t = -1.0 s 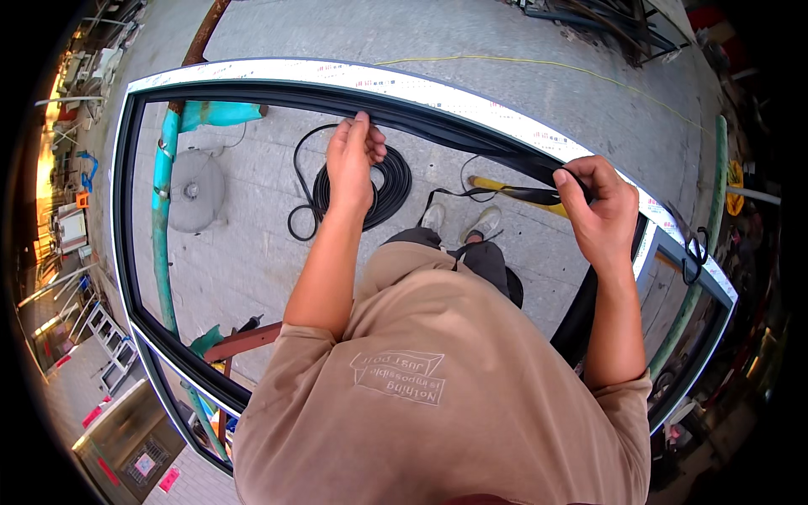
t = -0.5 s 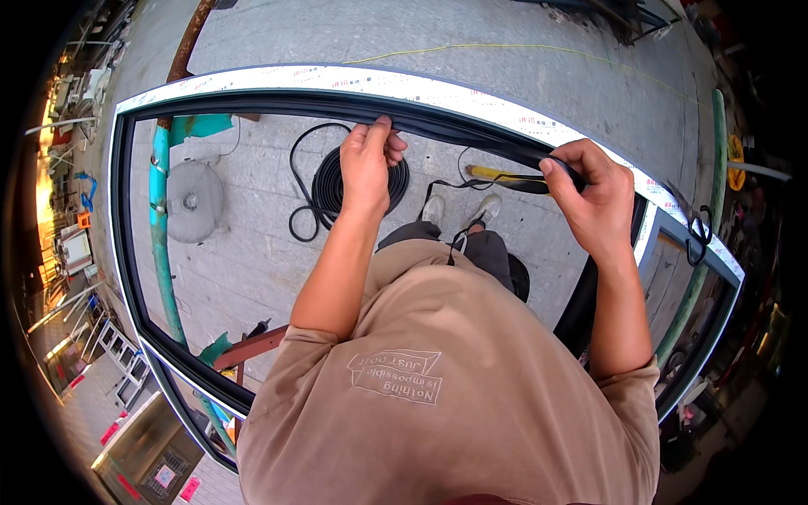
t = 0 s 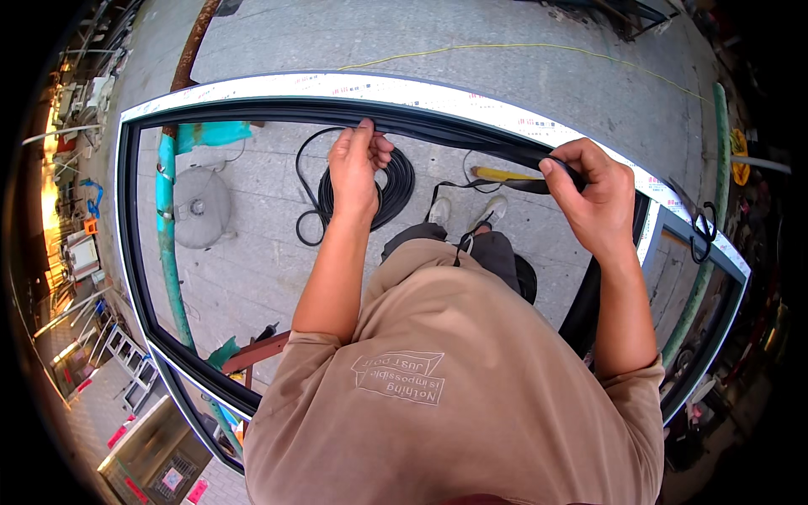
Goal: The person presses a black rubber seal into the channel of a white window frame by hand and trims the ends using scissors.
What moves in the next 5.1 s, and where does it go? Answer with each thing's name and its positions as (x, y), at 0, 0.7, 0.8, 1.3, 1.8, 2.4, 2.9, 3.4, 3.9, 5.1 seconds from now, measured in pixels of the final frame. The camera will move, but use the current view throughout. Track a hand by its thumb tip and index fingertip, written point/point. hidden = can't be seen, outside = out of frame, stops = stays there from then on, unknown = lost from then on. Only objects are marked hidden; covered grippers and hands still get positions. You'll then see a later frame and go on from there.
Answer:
black rubber seal strip: (467, 139) (476, 141) (478, 143) (483, 144) (481, 143) (481, 144) (489, 148) (491, 154) stops
left hand: (363, 122)/(376, 136) (381, 130)/(401, 142) (394, 130)/(412, 147) (405, 129)/(421, 147) (392, 127)/(406, 142) (357, 126)/(386, 138) (424, 134)/(443, 153) (433, 136)/(451, 160) (460, 143)/(476, 162) (414, 131)/(435, 151)
right hand: (548, 167)/(559, 163) (548, 166)/(556, 166) (547, 167)/(557, 167) (541, 171)/(555, 172) (541, 171)/(555, 172) (543, 170)/(555, 170) (538, 182)/(553, 180) (535, 184)/(546, 178) stops

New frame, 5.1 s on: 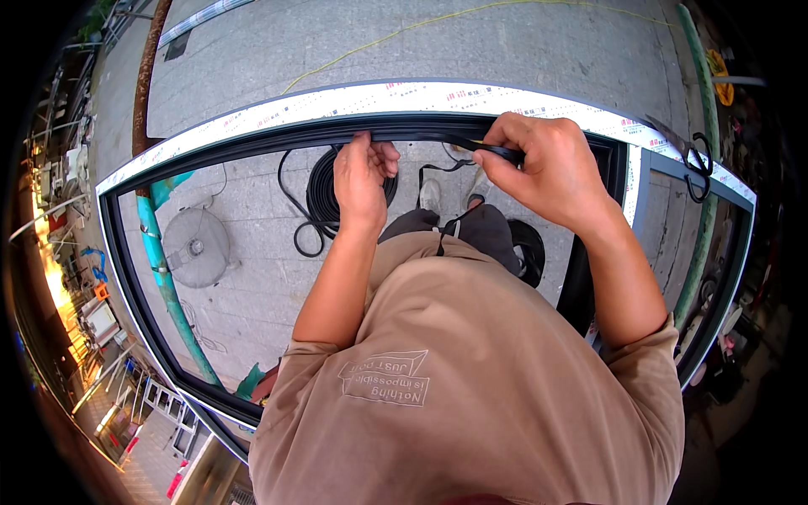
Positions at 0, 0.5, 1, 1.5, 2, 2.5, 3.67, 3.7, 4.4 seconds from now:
black rubber seal strip: (442, 138) (470, 137) (467, 138) (460, 137) (481, 139) (467, 134) (473, 176) (473, 176) (473, 166)
left hand: (359, 132)/(386, 146) (447, 134)/(459, 158) (441, 134)/(455, 166) (409, 130)/(434, 155) (468, 132)/(483, 162) (454, 127)/(468, 147) (463, 130)/(482, 150) (463, 130)/(482, 149) (455, 111)/(477, 123)
right hand: (486, 159)/(501, 148) (490, 155)/(501, 144) (491, 156)/(499, 146) (489, 156)/(504, 152) (490, 153)/(503, 145) (491, 158)/(495, 150) (460, 217)/(470, 213) (460, 219)/(469, 213) (482, 218)/(477, 209)

